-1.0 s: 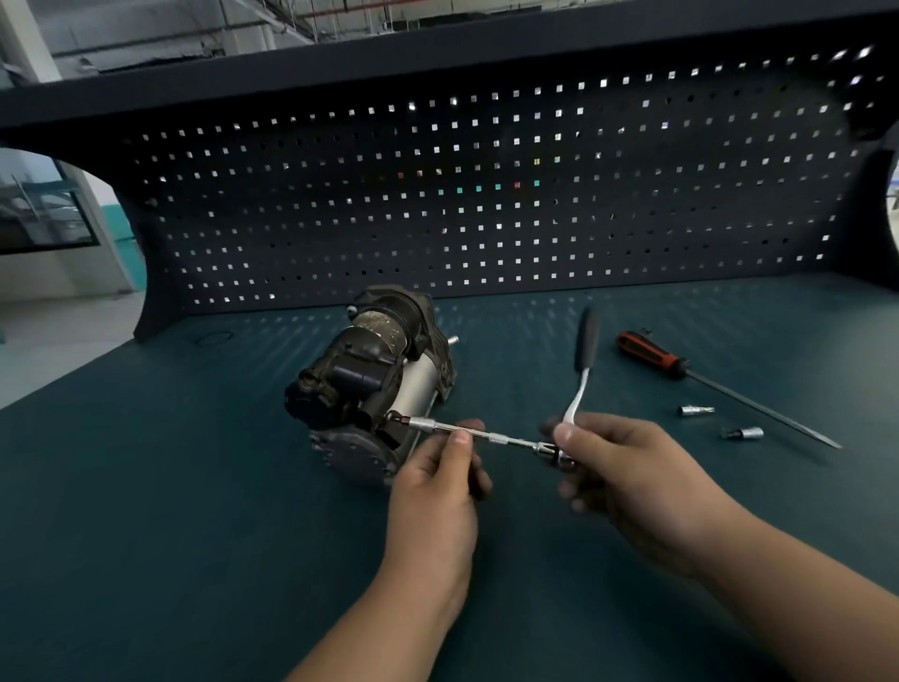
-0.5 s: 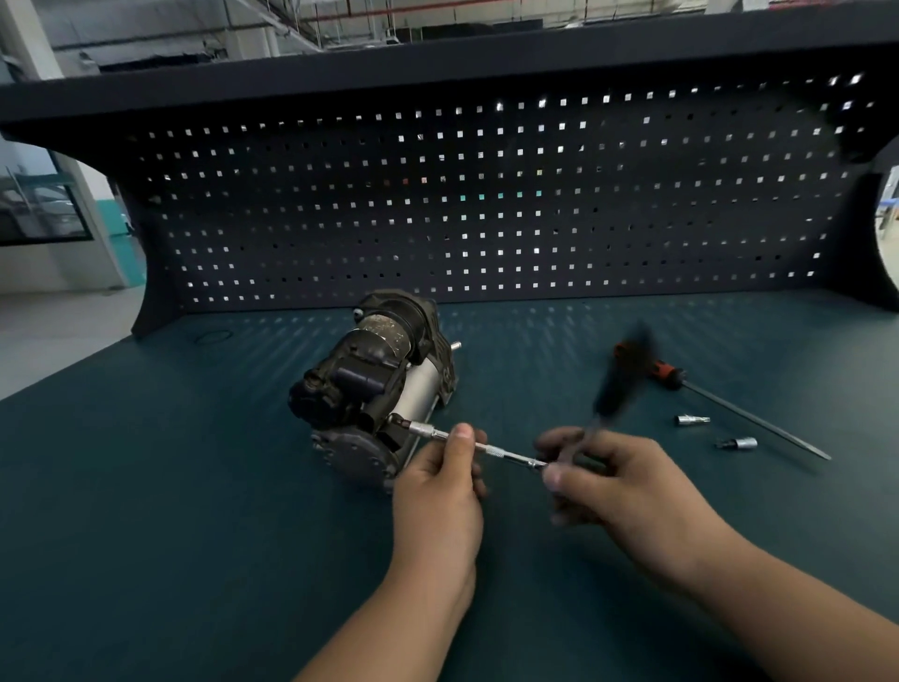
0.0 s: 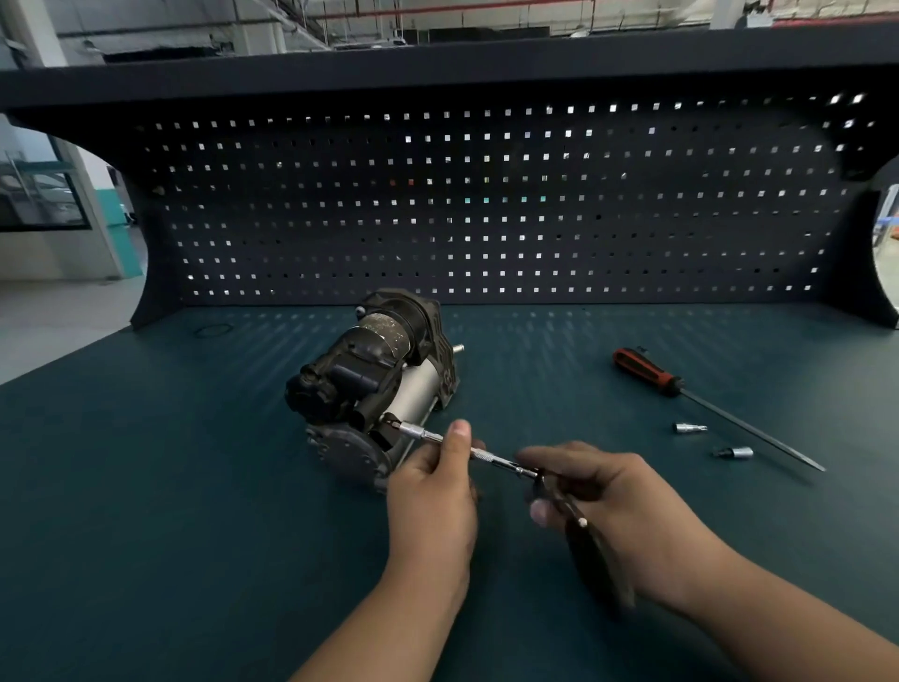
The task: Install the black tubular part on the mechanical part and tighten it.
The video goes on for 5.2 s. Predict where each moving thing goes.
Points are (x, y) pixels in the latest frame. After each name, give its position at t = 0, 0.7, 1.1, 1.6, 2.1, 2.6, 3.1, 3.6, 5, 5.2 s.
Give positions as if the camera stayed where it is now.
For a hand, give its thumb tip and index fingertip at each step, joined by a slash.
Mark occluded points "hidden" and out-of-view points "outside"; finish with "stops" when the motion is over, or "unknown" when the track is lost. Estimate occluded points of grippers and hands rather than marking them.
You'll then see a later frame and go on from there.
ratchet wrench with black handle: (580, 534) (560, 434) (558, 451) (564, 470) (553, 449) (563, 555) (627, 404) (619, 371) (617, 365) (614, 365)
chrome extension bar: (480, 454) (468, 464) (460, 466) (443, 479) (458, 471) (467, 461) (516, 441) (495, 409) stops
black and silver compressor assembly: (375, 384) (375, 384) (375, 384) (375, 384) (383, 382) (386, 384) (385, 380) (389, 365) stops
chrome socket bit: (409, 429) (397, 431) (388, 429) (385, 434) (398, 438) (407, 434) (453, 426) (437, 384) stops
left hand: (457, 421)/(483, 458) (439, 424)/(480, 451) (429, 424)/(466, 453) (342, 413)/(302, 379) (391, 412)/(353, 335) (394, 400)/(344, 334) (402, 397)/(358, 344) (423, 371)/(397, 350) (419, 384)/(380, 326) (419, 377)/(392, 340)
right hand: (522, 505)/(510, 475) (507, 455)/(511, 502) (508, 450)/(503, 492) (484, 493)/(473, 506) (505, 458)/(500, 498) (505, 500)/(490, 477) (563, 436)/(546, 447) (544, 413)/(526, 426) (543, 398)/(525, 430) (545, 392)/(527, 432)

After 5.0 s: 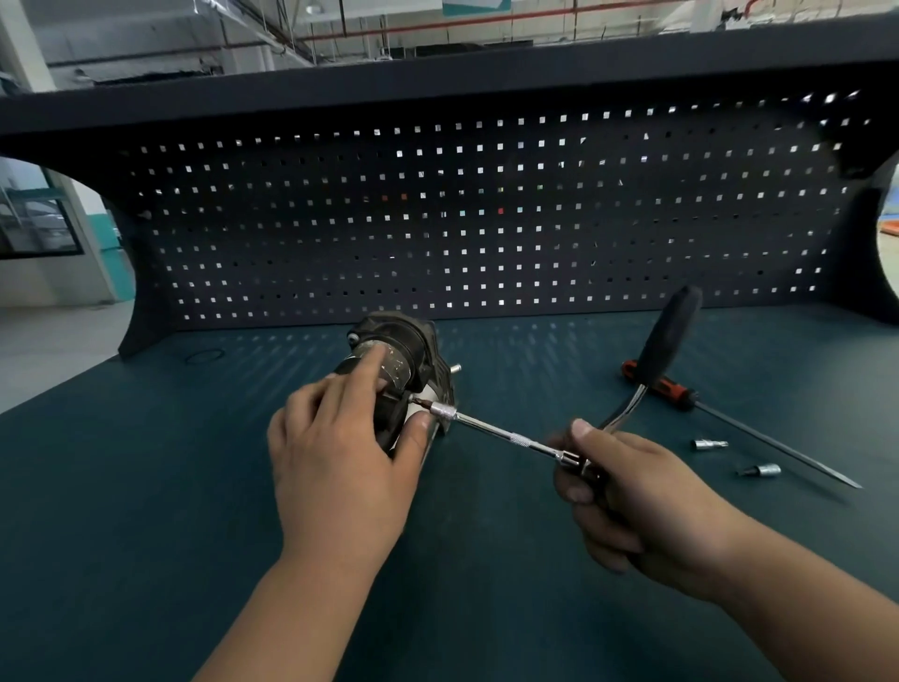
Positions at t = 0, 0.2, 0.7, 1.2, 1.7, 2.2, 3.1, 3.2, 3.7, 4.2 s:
ratchet wrench with black handle: (641, 389) (638, 390) (685, 493) (663, 519) (710, 486) (720, 444) (673, 450) (663, 452) (663, 463) hidden
chrome extension bar: (511, 436) (511, 437) (604, 494) (562, 498) (615, 539) (677, 540) (644, 405) (636, 415) (674, 425) (715, 435)
black and silver compressor assembly: (393, 394) (395, 394) (376, 418) stops
chrome socket bit: (441, 409) (441, 410) hidden hidden hidden hidden (729, 464) (731, 464) (706, 465) (738, 426)
left hand: (423, 415)/(378, 354) (423, 408)/(392, 367) (619, 504)/(572, 518) (561, 502)/(540, 514) (611, 539)/(615, 537) (700, 540)/(679, 533) (661, 444)/(662, 427) (663, 455)/(654, 450) (602, 442)/(587, 416) (721, 441)/(677, 425)
right hand: (558, 426)/(540, 461) (560, 420)/(543, 463) (646, 434)/(674, 513) (612, 482)/(609, 541) (687, 482)/(678, 477) (660, 520)/(659, 544) (721, 469)/(692, 438) (708, 465)/(690, 443) (699, 464)/(692, 456) (774, 435)/(741, 416)

